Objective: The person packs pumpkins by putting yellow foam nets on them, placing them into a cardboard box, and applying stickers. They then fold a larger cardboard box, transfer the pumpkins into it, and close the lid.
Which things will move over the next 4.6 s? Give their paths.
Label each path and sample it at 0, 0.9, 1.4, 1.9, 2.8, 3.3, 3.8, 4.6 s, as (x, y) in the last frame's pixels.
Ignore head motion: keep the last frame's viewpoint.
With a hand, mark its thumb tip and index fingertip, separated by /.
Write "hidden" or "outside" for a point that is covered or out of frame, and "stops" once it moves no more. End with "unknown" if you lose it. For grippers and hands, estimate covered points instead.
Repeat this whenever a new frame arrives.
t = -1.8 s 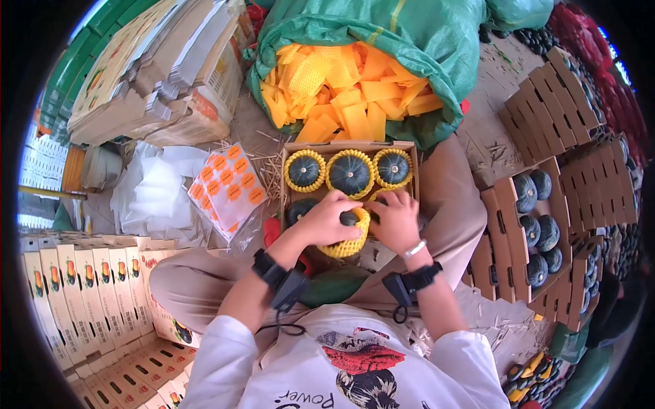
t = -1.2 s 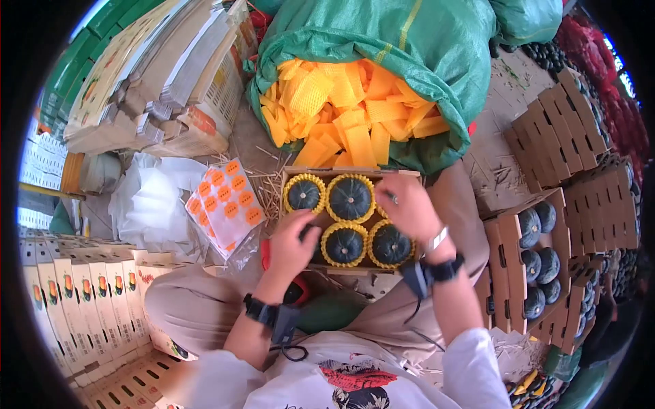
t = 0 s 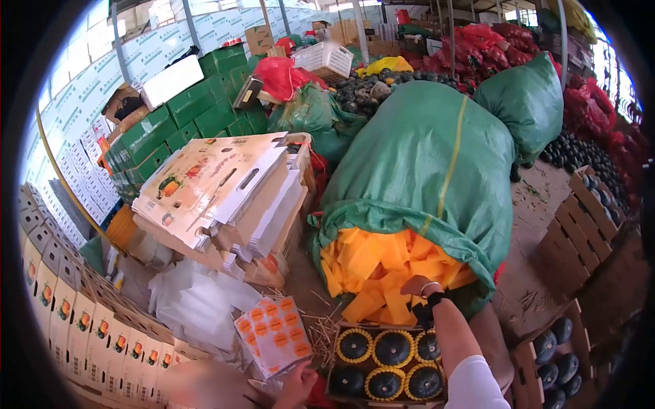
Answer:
dark green pumpkin: (347, 381) (347, 381) (347, 381) (347, 381) (352, 408) outside (355, 374) (354, 380)
yellow foam net: hidden (414, 266) outside (343, 401) (356, 384) outside (363, 377) (355, 393)
left hand: (316, 377)/(308, 363) (325, 379)/(317, 364) outside (328, 408)/(332, 399) outside/(341, 398) outside/(359, 398) (358, 390)/(366, 367) (363, 366)/(365, 344)
right hand: (400, 294)/(404, 291) (409, 285)/(411, 268) outside (350, 404)/(351, 397) (372, 396)/(369, 390) (367, 398)/(354, 393) (372, 391)/(372, 376) (391, 358)/(391, 345)

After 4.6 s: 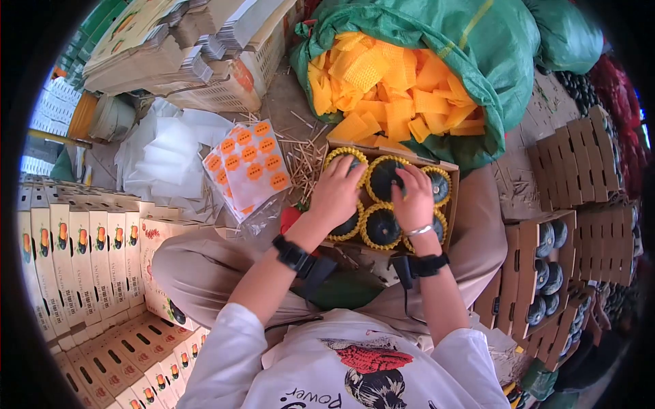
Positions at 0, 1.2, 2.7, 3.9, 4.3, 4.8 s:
sheet of orange stickers: (252, 166) (241, 143) (259, 228) (315, 249) (235, 213) (302, 246)
orange sticker: hidden hidden hidden (374, 184) (393, 176) (393, 178)
left hand: (359, 197)/(365, 167) (247, 166)/(245, 170) (250, 228)/(249, 224) (290, 239)/(292, 217) (217, 198)/(219, 187) (287, 256)/(303, 225)
right hand: (394, 191)/(397, 172) (323, 216)/(330, 190) (338, 181)/(340, 179) (391, 197)/(393, 193) (384, 188)/(391, 173) (331, 252)/(344, 212)

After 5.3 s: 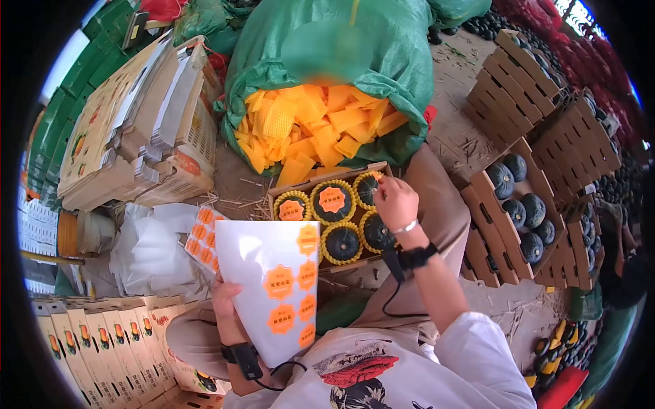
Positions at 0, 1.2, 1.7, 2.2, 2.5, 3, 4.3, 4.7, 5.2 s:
sheet of orange stickers: (271, 286) (299, 285) (282, 261) (239, 263) (242, 254) (273, 289) (233, 274) stops
orange sticker: hidden (327, 290) (387, 215) (381, 228) (378, 227) (384, 231) stops
left hand: (237, 288)/(241, 263) (293, 306)/(293, 278) (246, 300)/(237, 267) (229, 291)/(220, 268) (235, 288)/(226, 262) (283, 312)/(277, 287) (212, 287)/(202, 261) (233, 304)/(236, 276) (272, 291)/(273, 289)
right hand: (377, 192)/(378, 190) (322, 288)/(319, 279) (395, 219)/(395, 220) (375, 246)/(377, 229) (370, 247)/(367, 220) (296, 311)/(290, 290) (326, 263)/(319, 236) (293, 282)/(280, 260) (286, 310)/(280, 299)

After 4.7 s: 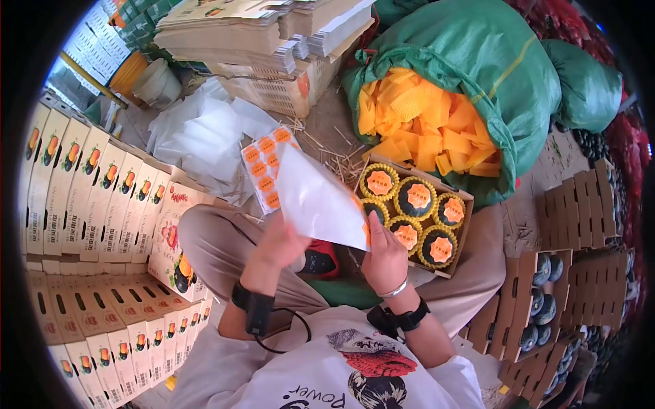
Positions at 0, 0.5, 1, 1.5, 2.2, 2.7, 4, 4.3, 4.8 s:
sheet of orange stickers: (319, 202) (314, 200) (317, 212) (304, 197) (300, 194) (309, 136) (283, 167) stops
orange sticker: hidden (343, 253) (341, 252) (325, 234) (385, 219) (366, 211) (370, 221) stops
printed cardboard box lid: (225, 10) (225, 10) hidden hidden hidden hidden outside outside outside
left hand: (316, 225)/(327, 203) (346, 237)/(341, 237) (333, 238)/(329, 233) (321, 222)/(315, 216) (304, 217)/(298, 205) (306, 137)/(298, 120) outside outside (125, 137)/(141, 126)
right hand: (368, 241)/(374, 215) (342, 262)/(339, 249) (342, 255)/(335, 253) (324, 248)/(330, 235) (378, 221)/(379, 220) (353, 225)/(361, 203) (401, 247)/(400, 240) (424, 246)/(421, 238) (401, 232)/(416, 212)

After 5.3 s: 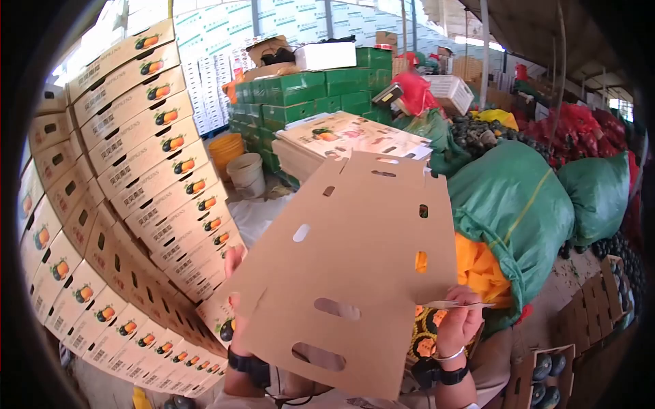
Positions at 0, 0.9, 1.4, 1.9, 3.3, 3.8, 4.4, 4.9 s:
printed cardboard box lid: (353, 266) (337, 249) (337, 302) (354, 299) (371, 326) (394, 278) (421, 257) (450, 288)
left hand: (234, 268)/(244, 255) (312, 346)/(303, 331) (270, 362)/(286, 353) (305, 243)/(306, 227) (350, 294)/(364, 267) (331, 248)/(338, 247) (395, 268)/(396, 230) (375, 279)/(374, 274)
right hand: (457, 307)/(450, 304) (354, 354)/(361, 344) (408, 276)/(419, 244) (391, 248)/(379, 234) (418, 270)/(420, 264) (480, 291)/(466, 285) (485, 301)/(502, 277) (489, 309)/(484, 305)

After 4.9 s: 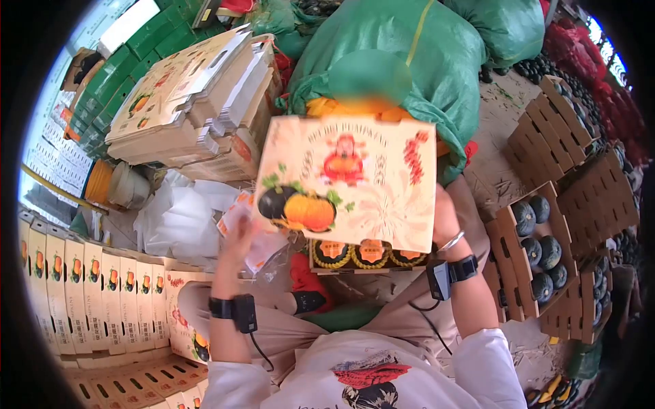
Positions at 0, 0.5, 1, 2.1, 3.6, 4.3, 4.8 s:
printed cardboard box lid: (348, 182) (360, 227) (373, 227) (374, 226) (372, 226) hidden hidden
cardboard tray of bare pumpkins: (537, 248) (537, 248) (537, 248) (537, 248) (487, 254) (363, 230) (367, 232)
left hand: (254, 222)/(254, 214) (304, 265)/(311, 262) (331, 232)/(319, 222) (323, 232)/(315, 215) (437, 264)/(433, 240) (286, 237)/(284, 221) (326, 134)/(319, 133)
right hand: (420, 184)/(409, 181) (420, 218)/(421, 219) (420, 219)/(415, 217) (423, 202)/(428, 196) (532, 278)/(534, 284) (430, 222)/(425, 214) (436, 232)/(434, 226)

